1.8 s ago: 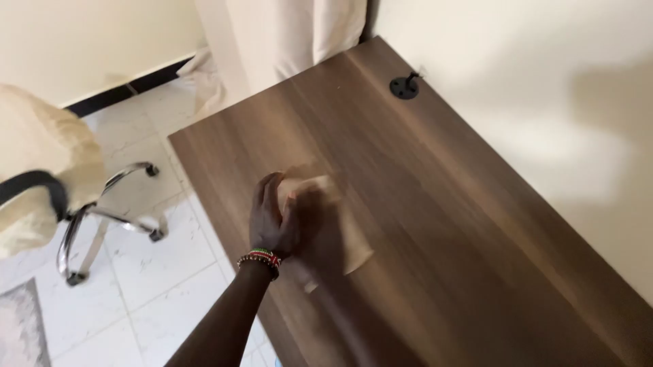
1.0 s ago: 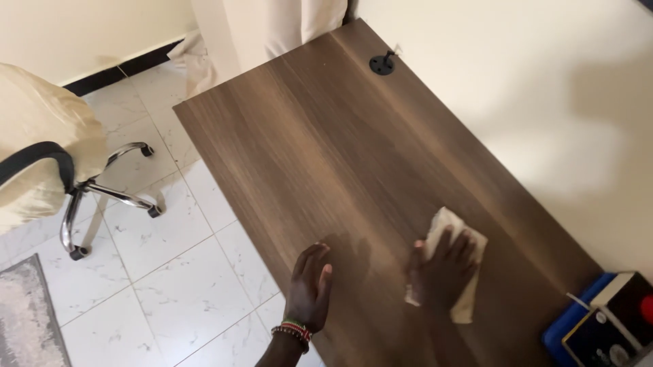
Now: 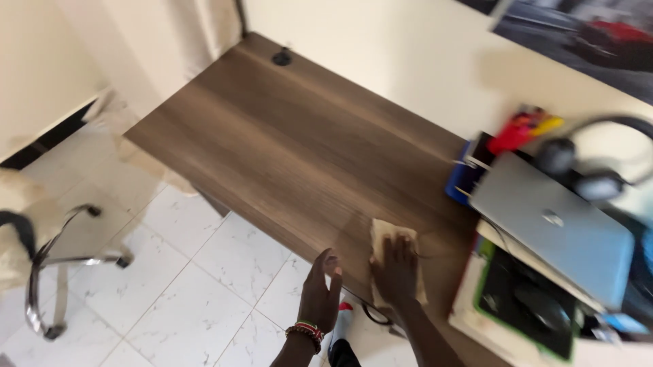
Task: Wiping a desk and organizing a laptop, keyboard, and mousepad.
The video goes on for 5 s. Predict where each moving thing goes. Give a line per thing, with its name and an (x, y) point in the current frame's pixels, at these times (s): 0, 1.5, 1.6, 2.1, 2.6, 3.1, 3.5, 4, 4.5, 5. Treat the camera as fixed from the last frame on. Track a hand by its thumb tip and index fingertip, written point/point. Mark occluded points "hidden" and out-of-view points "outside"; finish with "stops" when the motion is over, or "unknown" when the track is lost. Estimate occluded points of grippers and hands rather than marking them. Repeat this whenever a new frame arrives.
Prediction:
beige cleaning cloth: (396, 261) (412, 261) stops
silver HP laptop: (552, 224) (552, 224) (552, 224) (534, 225) (539, 221) (477, 204) (350, 203) (301, 171) (311, 156) (311, 123)
left hand: (337, 269)/(327, 250) (488, 203)/(489, 209) (472, 195)/(473, 199) (450, 204)/(450, 202) (449, 216)/(442, 206) (375, 217)/(368, 198) (263, 210)/(263, 199) (232, 168)/(233, 181) (256, 155)/(254, 158) (277, 120)/(271, 129)
right hand: (371, 261)/(385, 241) (579, 268)/(596, 260) (586, 268)/(603, 260) (591, 269)/(586, 277) (603, 261)/(597, 262) (534, 214)/(528, 223) (436, 199)/(433, 201) (372, 162)/(377, 163) (362, 165)/(365, 172) (355, 149)/(357, 158)

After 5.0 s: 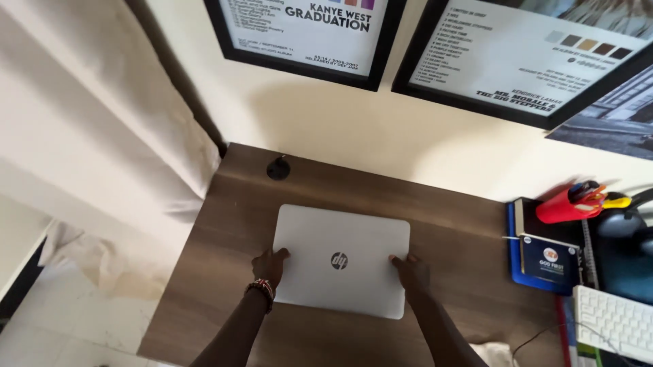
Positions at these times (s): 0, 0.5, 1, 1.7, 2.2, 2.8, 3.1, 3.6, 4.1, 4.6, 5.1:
silver HP laptop: (340, 261) (343, 241) (344, 244) (346, 236) stops
black wired mouse: outside outside outside outside outside outside outside outside outside (504, 335) (372, 307)
left hand: (288, 253)/(281, 257) (296, 239)/(289, 234) (303, 238)/(289, 226) (473, 301)/(469, 295) (548, 346)/(546, 334) (599, 366)/(577, 351) (594, 363)/(571, 337) outside/(599, 342) (589, 351)/(590, 337) (484, 293)/(500, 298) (351, 276)/(372, 279)
right hand: (390, 258)/(394, 265) (391, 245)/(394, 253) (393, 250)/(403, 252) (539, 341)/(556, 337) outside outside outside outside outside (515, 327)/(514, 313) (366, 316)/(394, 282)

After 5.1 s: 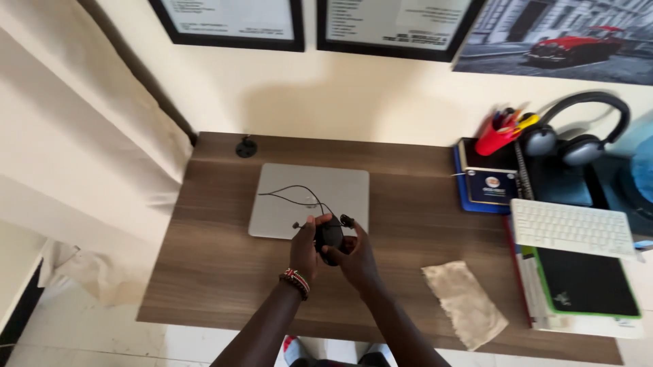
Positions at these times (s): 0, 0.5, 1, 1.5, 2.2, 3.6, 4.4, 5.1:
silver HP laptop: (309, 202) (309, 202) (309, 202) (309, 202) (309, 202) (303, 180) stops
black wired mouse: (329, 240) (396, 228) (378, 216) (386, 219) stops
left hand: (308, 218)/(329, 219) (259, 190)/(273, 190) (238, 188)/(243, 184) (242, 192)/(250, 195) (255, 208)/(257, 209) (252, 176)/(255, 168) (241, 166)/(243, 171) (238, 168)/(240, 176)
right hand: (325, 248)/(351, 221) (386, 233)/(407, 233) (372, 220)/(392, 220) (279, 206)/(285, 193) (247, 222)/(270, 191) (242, 196)/(272, 167) stops

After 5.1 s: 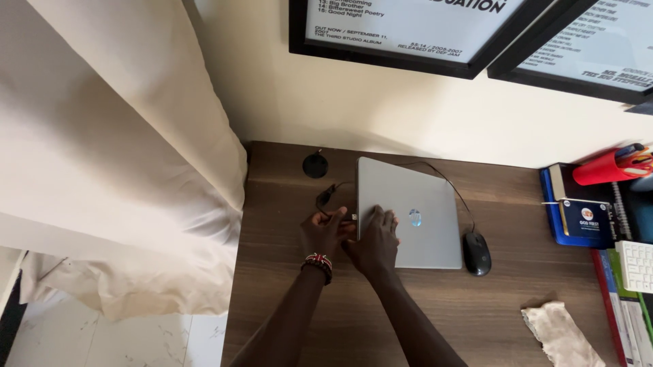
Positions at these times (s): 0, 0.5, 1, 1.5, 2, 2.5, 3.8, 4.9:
silver HP laptop: (411, 217) (411, 217) (396, 222) (399, 207) (397, 210) (395, 207) (397, 190) (404, 184)
left hand: (344, 210)/(341, 216) (350, 211)/(342, 217) (321, 198)/(325, 193) (335, 177)/(330, 172) (330, 163)/(336, 157) (334, 158)/(338, 151) (341, 150)/(338, 136) (351, 178)/(355, 160)
right hand: (345, 245)/(381, 207) (342, 245)/(379, 208) (331, 261)/(351, 220) (348, 239)/(369, 210) (425, 221)/(458, 211) (424, 217)/(446, 201) (454, 164)/(450, 154) (392, 229)/(399, 195)

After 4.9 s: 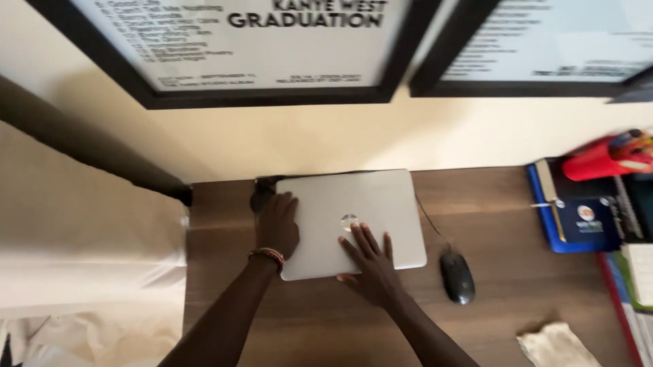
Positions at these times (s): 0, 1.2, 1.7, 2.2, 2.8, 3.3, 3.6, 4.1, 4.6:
black mousepad with green edge: hidden outside outside outside outside outside outside (592, 310) (497, 273)
left hand: (291, 222)/(294, 199) (507, 349)/(519, 327) outside/(619, 365) outside outside outside (611, 308)/(613, 311) (524, 293)/(522, 282) (436, 270)/(425, 255)
right hand: (340, 278)/(344, 238) (541, 358)/(573, 340) outside outside outside outside outside outside (561, 269)/(556, 261)

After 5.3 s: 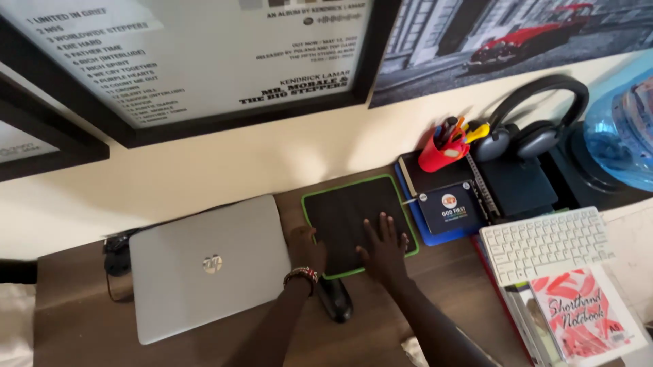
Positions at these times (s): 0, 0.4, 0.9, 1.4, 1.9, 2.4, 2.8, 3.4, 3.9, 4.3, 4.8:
silver HP laptop: (211, 266) (211, 266) (211, 266) (211, 266) (211, 266) (203, 264) (218, 262) (220, 263) (220, 265) (218, 266) (224, 261)
black wired mouse: (334, 299) (334, 299) (328, 301) (336, 252) (349, 215) (343, 225) stops
left hand: (319, 241)/(314, 228) (321, 243)/(314, 231) (313, 242)/(309, 230) (284, 262)/(275, 233) (304, 235)/(301, 209) (245, 249)/(240, 230) (156, 260)/(128, 252) (128, 244)/(122, 233) (129, 227)/(131, 223) (135, 225)/(142, 219) (142, 229)/(146, 218)
right hand: (359, 247)/(367, 218) (359, 247)/(366, 217) (327, 278)/(330, 254) (331, 268)/(340, 231) (337, 232)/(361, 200) (290, 217)/(293, 198) (267, 221)/(278, 208) (270, 221)/(281, 195) (272, 226)/(278, 215) (274, 226)/(281, 211) (273, 220)/(282, 197)

